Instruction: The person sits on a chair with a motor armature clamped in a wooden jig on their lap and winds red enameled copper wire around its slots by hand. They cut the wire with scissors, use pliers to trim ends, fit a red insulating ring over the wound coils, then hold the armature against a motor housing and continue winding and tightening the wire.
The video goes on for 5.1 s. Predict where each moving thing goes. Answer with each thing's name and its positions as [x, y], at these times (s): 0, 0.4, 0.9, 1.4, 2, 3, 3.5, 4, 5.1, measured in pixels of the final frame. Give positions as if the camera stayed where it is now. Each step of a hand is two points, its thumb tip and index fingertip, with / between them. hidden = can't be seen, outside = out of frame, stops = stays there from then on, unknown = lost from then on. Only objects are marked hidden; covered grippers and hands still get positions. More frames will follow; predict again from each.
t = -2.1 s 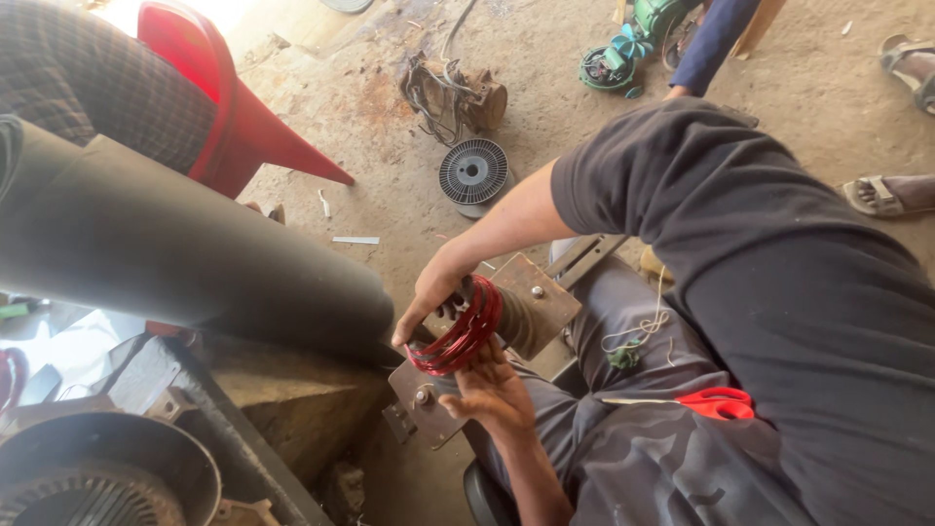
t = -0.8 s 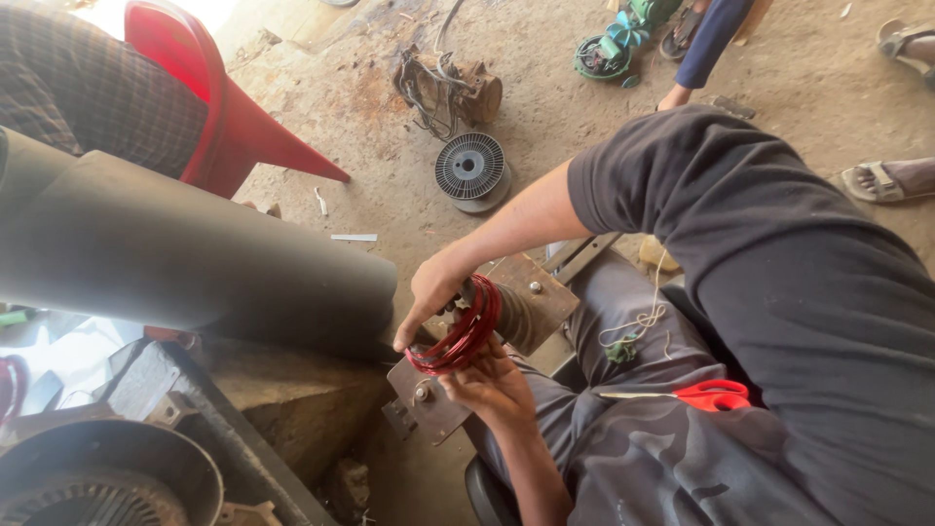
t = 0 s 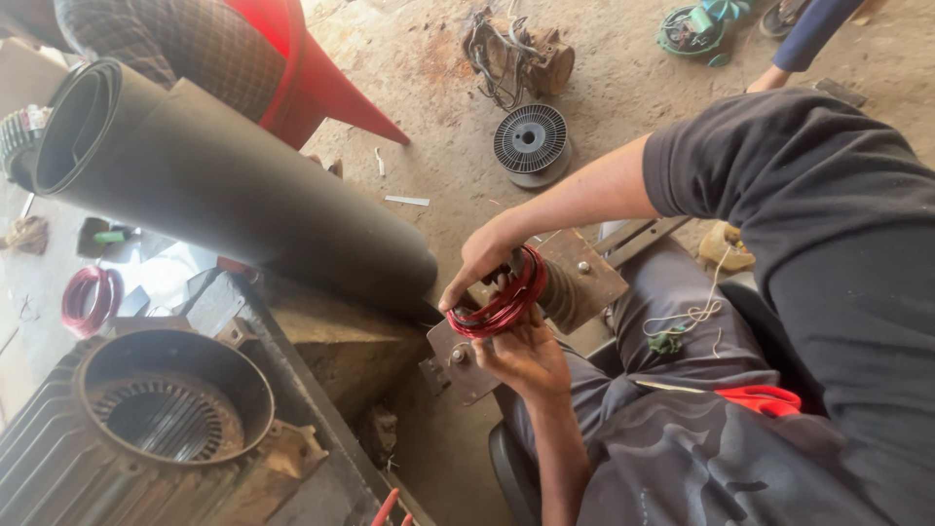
red copper wire coil: [498, 295] [497, 290] [499, 299] [493, 292] [481, 290] [482, 287] [478, 297] [485, 296] [621, 336]
left hand: [471, 342]/[482, 291] [476, 328]/[480, 288] [479, 316]/[489, 289] [476, 306]/[481, 284] [470, 302]/[483, 276] [466, 305]/[483, 275] [461, 315]/[471, 288] [471, 312]/[474, 286] [583, 336]/[599, 352]
right hand: [453, 313]/[505, 275] [450, 309]/[502, 280] [444, 308]/[492, 277] [442, 302]/[492, 280] [437, 304]/[477, 271] [450, 292]/[474, 288] [449, 302]/[479, 293] [452, 301]/[478, 289] [628, 355]/[625, 321]

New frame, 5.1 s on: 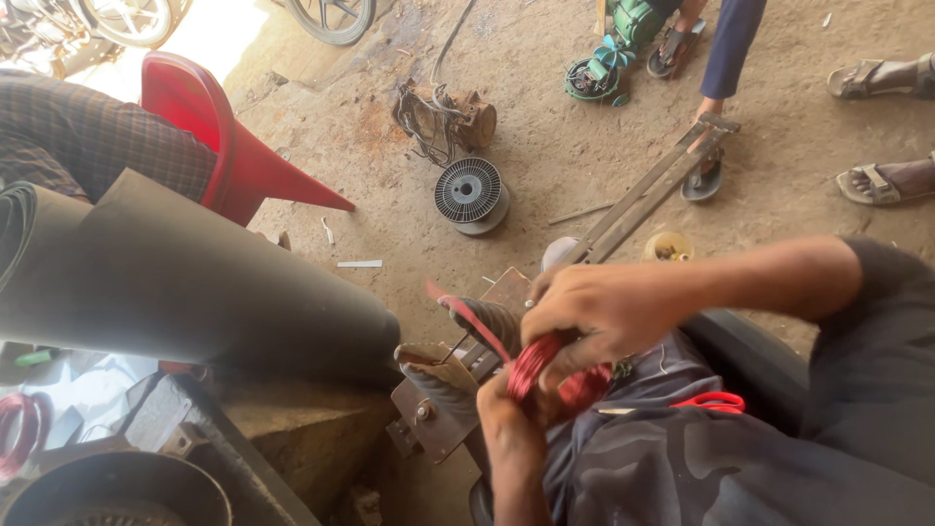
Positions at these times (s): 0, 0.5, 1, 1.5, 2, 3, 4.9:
red copper wire coil: [558, 374] [600, 314] [586, 296] [581, 280] [587, 254] [567, 246] hidden
left hand: [528, 379]/[548, 391] [546, 300]/[594, 330] [589, 318]/[586, 306] [531, 265]/[509, 265] [447, 279]/[449, 275] [592, 314]/[587, 311] outside/[15, 360]
right hand: [556, 396]/[553, 362] [572, 271]/[601, 293] [551, 260]/[579, 284] [558, 242]/[578, 268] [617, 217]/[641, 259] [601, 196]/[618, 240] [484, 333]/[461, 287]

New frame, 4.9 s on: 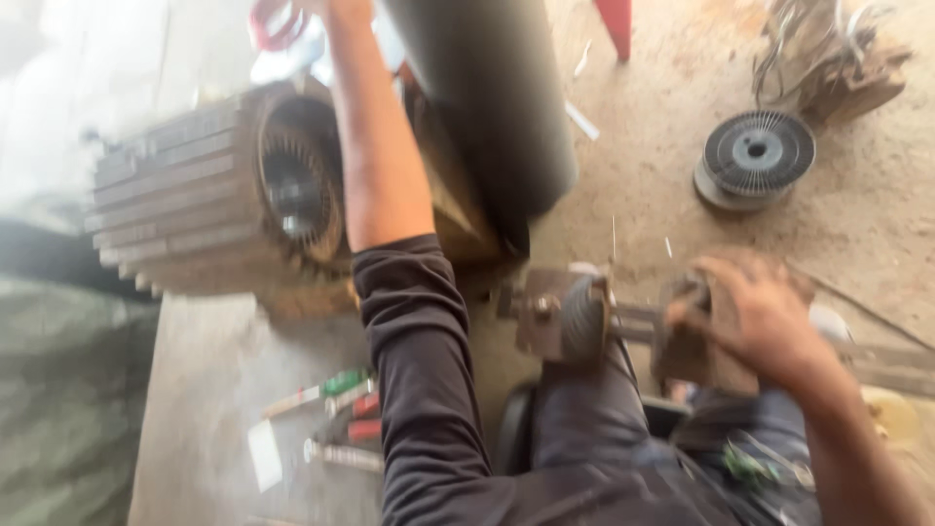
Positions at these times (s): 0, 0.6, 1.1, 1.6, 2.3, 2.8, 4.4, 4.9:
stepped-cone winding jig with metal rail: [640, 324] [634, 323] [640, 324] [643, 330] [685, 238] [717, 235] [691, 230] [710, 231]
left hand: outside outside [454, 96]/[457, 90] [567, 314]/[582, 269] [704, 238]/[680, 166] [822, 243]/[775, 180] [771, 238]/[737, 183] [786, 255]/[760, 193]
right hand: [677, 325]/[701, 266] [682, 369]/[695, 297] [708, 362]/[719, 289] [682, 393]/[729, 301] [692, 284]/[728, 226] [718, 288]/[726, 237] unknown

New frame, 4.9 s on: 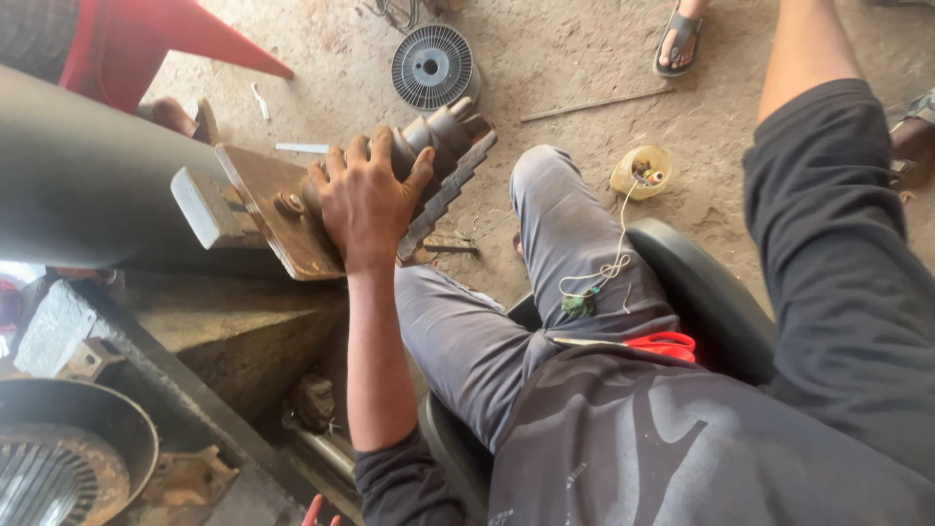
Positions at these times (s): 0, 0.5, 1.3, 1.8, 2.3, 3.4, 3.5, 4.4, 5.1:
stepped-cone winding jig with metal rail: [365, 190] [364, 199] [363, 197] [363, 190] [371, 189] [363, 189] [362, 192] [354, 212] [358, 207]
loose strand of copper wire: hidden hidden hidden hidden hidden hidden outside [377, 141] [401, 151]
left hand: [433, 156]/[381, 130] [427, 164]/[381, 136] [427, 159]/[377, 133] [434, 158]/[374, 123] [438, 155]/[349, 110] [425, 143]/[377, 135] [406, 135]/[374, 133] [361, 161]/[357, 147] [370, 161]/[367, 151]

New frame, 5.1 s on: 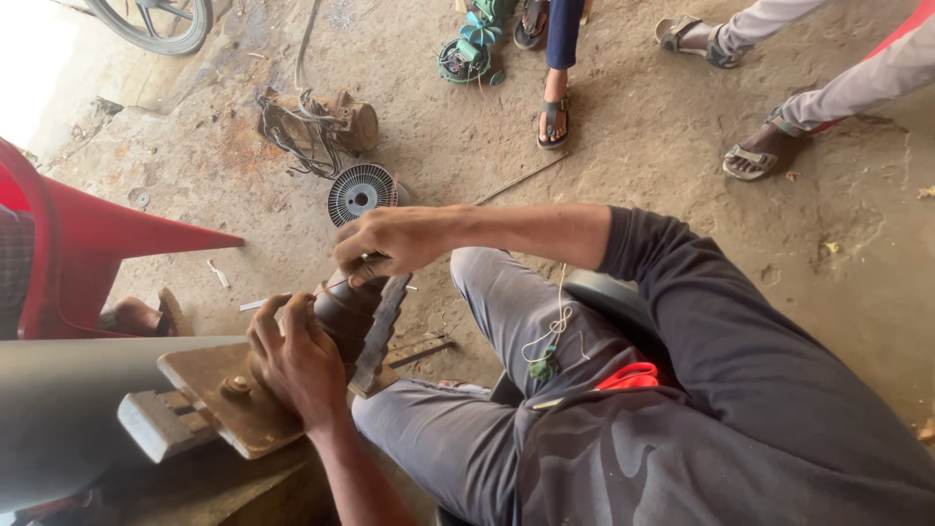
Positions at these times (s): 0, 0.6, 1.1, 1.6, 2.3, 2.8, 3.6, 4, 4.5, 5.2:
stepped-cone winding jig with metal rail: [310, 348] [310, 357] [312, 356] [330, 355] [319, 358] [304, 356] [338, 324] [336, 328] [340, 348] [344, 353]
small green cloth scrap: [544, 365] [544, 365] [544, 365] [544, 365] [544, 365] [544, 365] [544, 365] [544, 365] [544, 365] [532, 385]
loose strand of copper wire: [333, 289] [329, 305] [328, 311] [328, 317] [354, 270] [429, 300] [420, 297] [419, 288] stops
left hand: [310, 306]/[306, 299] [321, 315]/[317, 311] [332, 319]/[322, 316] [338, 318]/[332, 313] [328, 321]/[325, 313] [351, 313]/[320, 303] [408, 294]/[366, 271] [400, 299]/[369, 278] [401, 309]/[381, 288] [403, 305]/[378, 292]
right hand: [360, 289]/[354, 276] [340, 287]/[345, 280] [348, 291]/[346, 285] [376, 292]/[362, 289] [419, 217]/[421, 209] [464, 283]/[459, 276] [442, 277]/[438, 265] [445, 274]/[443, 265] [461, 294]/[450, 285] [534, 378]/[523, 377]

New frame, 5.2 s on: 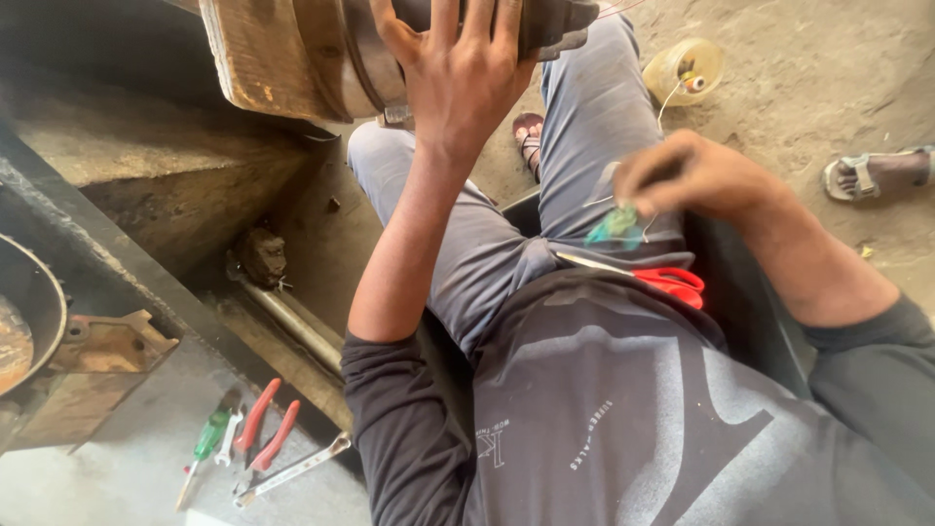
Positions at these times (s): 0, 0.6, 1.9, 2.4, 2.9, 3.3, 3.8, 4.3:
stepped-cone winding jig with metal rail: [409, 41] [420, 32] [419, 1] [424, 0] outside outside [379, 12] [380, 8]
small green cloth scrap: [617, 225] [621, 143] [620, 27] [631, 17] outside [547, 127] [549, 38] outside
loose strand of copper wire: [621, 9] [621, 9] [581, 29] [601, 23] outside outside outside outside
left hand: [522, 23]/outside [527, 26]/outside [519, 3]/outside outside outside outside [504, 21]/outside [510, 30]/outside
right hand: [632, 222]/[612, 210] [628, 124]/[621, 118] [614, 53]/[621, 16] [654, 37]/[640, 4] outside [558, 131]/[569, 130] outside outside

